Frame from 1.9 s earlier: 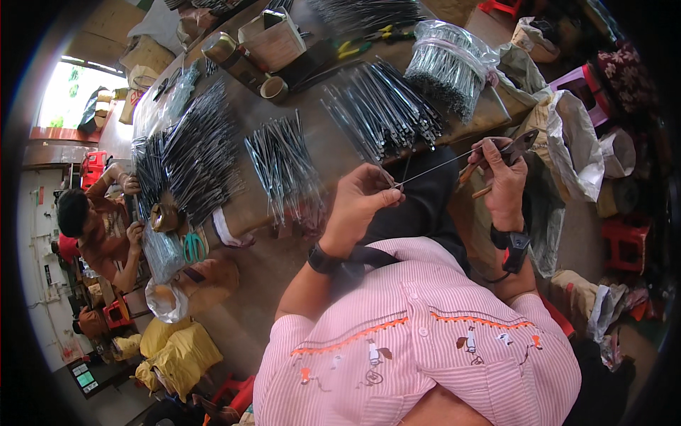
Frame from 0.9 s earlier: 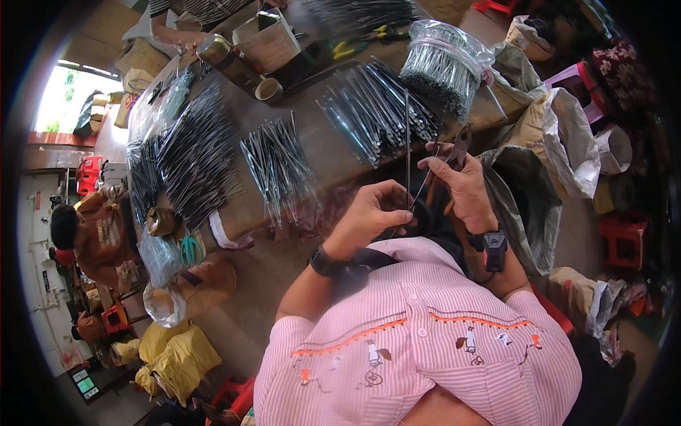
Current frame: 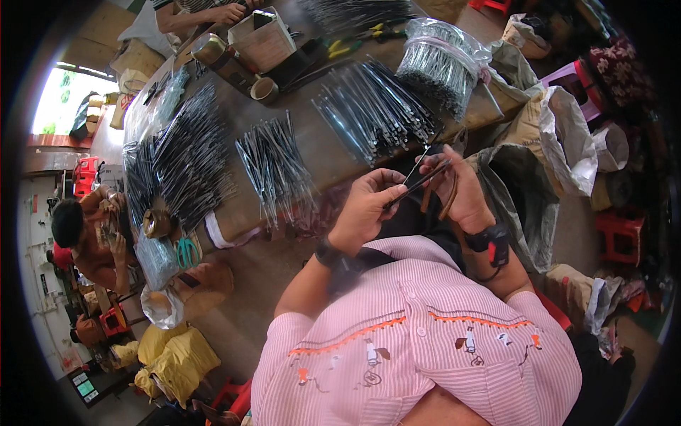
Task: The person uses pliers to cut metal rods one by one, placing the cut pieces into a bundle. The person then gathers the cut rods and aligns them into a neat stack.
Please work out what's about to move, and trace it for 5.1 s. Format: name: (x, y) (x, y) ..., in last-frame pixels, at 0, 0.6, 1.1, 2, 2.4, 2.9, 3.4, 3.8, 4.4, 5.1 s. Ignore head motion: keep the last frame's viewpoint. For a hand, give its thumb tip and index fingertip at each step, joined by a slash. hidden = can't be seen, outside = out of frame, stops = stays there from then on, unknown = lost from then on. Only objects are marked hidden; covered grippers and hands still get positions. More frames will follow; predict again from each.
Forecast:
brown-handled pliers: (447, 173) (433, 190) (425, 188) (403, 174) (411, 171) (417, 176) (468, 146) (487, 117) (487, 108) (484, 108)
hinged metal rod: (416, 185) (410, 203) (407, 202) (366, 162) (277, 160) hidden hidden hidden hidden hidden
hinged metal rod: hidden hidden hidden hidden hidden (331, 127) (329, 142) (323, 140) (327, 148) (348, 141)
left hand: (402, 186)/(401, 179) (397, 190)/(404, 176) (393, 191)/(399, 177) (362, 175)/(361, 163) (289, 179)/(280, 171) (353, 148)/(333, 141) (334, 155)/(335, 150) (322, 166)/(326, 158) (323, 170)/(325, 163) (346, 179)/(349, 168)
right hand: (444, 149)/(429, 158) (435, 217)/(418, 182) (435, 206)/(420, 174) (414, 196)/(404, 172) (417, 195)/(403, 176) (421, 200)/(406, 182) (474, 148)/(460, 144) (471, 115)/(470, 113) (470, 109)/(475, 105) (477, 91)/(472, 93)

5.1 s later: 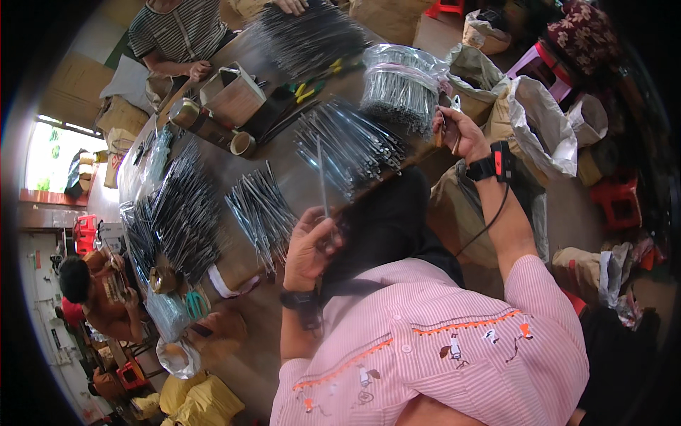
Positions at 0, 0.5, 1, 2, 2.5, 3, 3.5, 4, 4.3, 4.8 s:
brown-handled pliers: (450, 120) (420, 157) (418, 172) (408, 180) (408, 178) (405, 181) (416, 198) (396, 211) (398, 209) (399, 202)
hinged metal rod: (323, 183) (355, 197) (349, 203) (360, 200) (368, 176) (379, 203) (383, 234) (385, 230) (384, 228) (364, 199)
thin silver wire: (434, 117) (397, 178) (388, 188) (386, 195) (387, 192) (386, 191) (390, 183) (387, 179) (384, 180) (382, 174)
left hand: (328, 219)/(330, 208) (362, 213)/(360, 205) (368, 213)/(360, 207) (380, 232)/(378, 213) (368, 216)/(381, 214) (376, 214)/(373, 211) (375, 218)/(375, 208) (365, 212)/(367, 202) (367, 216)/(366, 208) (350, 219)/(347, 208)
right hand: (440, 105)/(436, 108) (404, 159)/(403, 158) (399, 176)/(398, 173) (389, 188)/(385, 176) (387, 187)/(385, 178) (382, 196)/(382, 187) (417, 203)/(397, 201) (409, 233)/(387, 207) (408, 222)/(402, 212) (406, 213)/(400, 203)

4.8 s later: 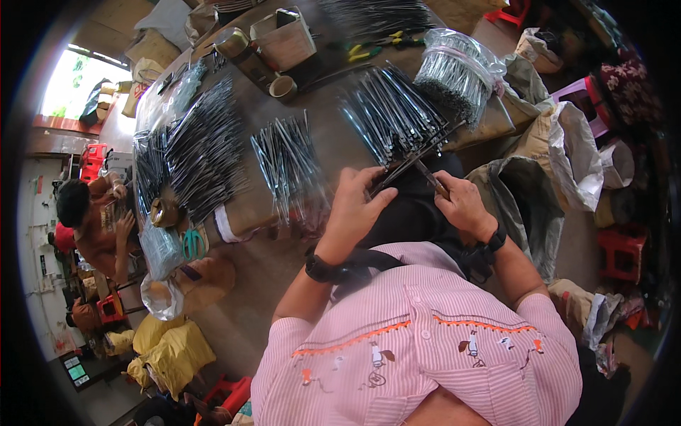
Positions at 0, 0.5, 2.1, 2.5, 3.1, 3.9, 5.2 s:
brown-handled pliers: (434, 182) (440, 166) hidden hidden hidden hidden hidden
hinged metal rod: (402, 169) (295, 164) hidden hidden hidden hidden hidden
left hand: (384, 185)/(383, 174) (306, 176)/(310, 174) (377, 233)/(369, 221) (371, 239)/(363, 226) (349, 247)/(342, 236) (302, 264)/(298, 260) (325, 249)/(318, 246)
right hand: (439, 195)/(434, 184) (442, 185)/(434, 178) outside outside (306, 161)/(277, 153) (336, 142)/(278, 150) (315, 156)/(287, 162)

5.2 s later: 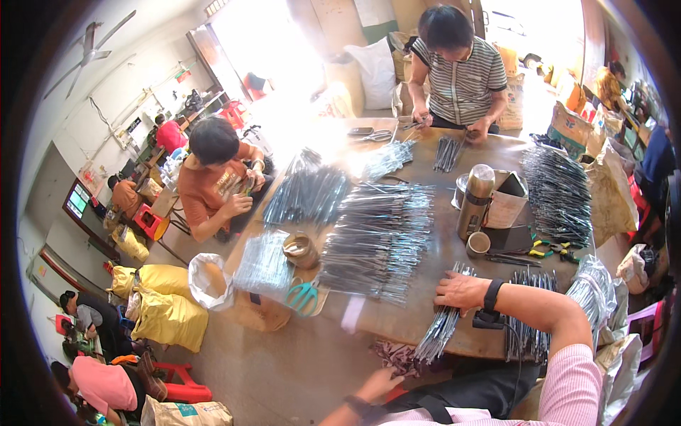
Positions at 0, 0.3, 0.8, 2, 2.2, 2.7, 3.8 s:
bundle of finished metal rods: (447, 313) (439, 330) (438, 351) (488, 308) (482, 311) (487, 312) (489, 321)
left hand: (405, 382)/(398, 374) (430, 377)/(424, 371) (457, 365)/(456, 352) (484, 332)/(469, 286) (485, 325)/(475, 295) (487, 323)/(481, 300) (491, 329)/(488, 309)
right hand: (463, 314)/(441, 304) (461, 329)/(447, 311) (454, 352)/(448, 338) (470, 314)/(477, 299) (465, 315)/(473, 303) (467, 318)/(482, 295) (474, 327)/(478, 311)

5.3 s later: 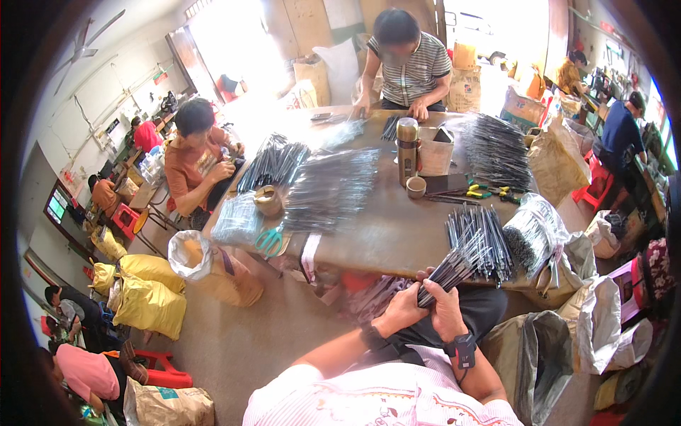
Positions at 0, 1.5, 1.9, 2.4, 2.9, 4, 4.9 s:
bundle of finished metal rods: (449, 274) (437, 283) (448, 285) (439, 287) (432, 287) (425, 295) (428, 304)
left hand: (427, 307)/(424, 288) (403, 307)/(400, 297) (407, 317)/(402, 304) (401, 321)/(397, 307) (396, 323)/(392, 309) (386, 320)/(383, 307) (389, 317)/(388, 308)
right hand: (428, 284)/(429, 272) (484, 286)/(483, 281) (476, 288)/(478, 288) (463, 291)/(463, 285) (457, 291)/(457, 284) (489, 276)/(487, 270) (463, 303)/(461, 305)

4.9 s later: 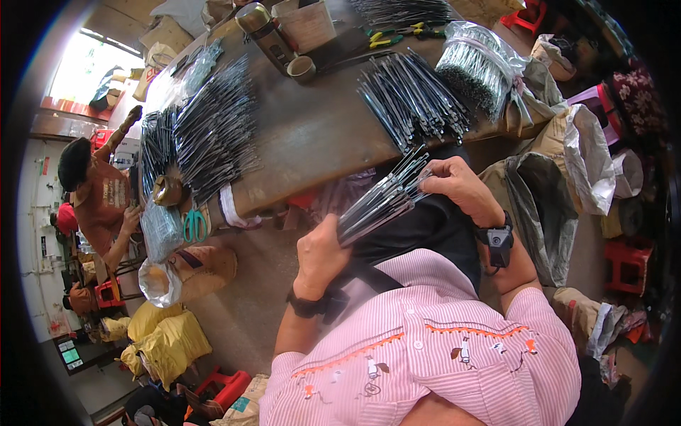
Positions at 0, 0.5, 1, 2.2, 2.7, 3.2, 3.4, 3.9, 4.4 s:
bundle of finished metal rods: (381, 203) (383, 198) (382, 195) (394, 198) (391, 201) stops
right hand: (424, 186)/(422, 187) (442, 162)/(439, 162) (430, 174)/(430, 165) (445, 166)/(441, 165) (436, 172)/(429, 171) (432, 177)/(424, 166) (429, 174)/(423, 168) (430, 176)/(423, 167) (463, 154)/(455, 145)

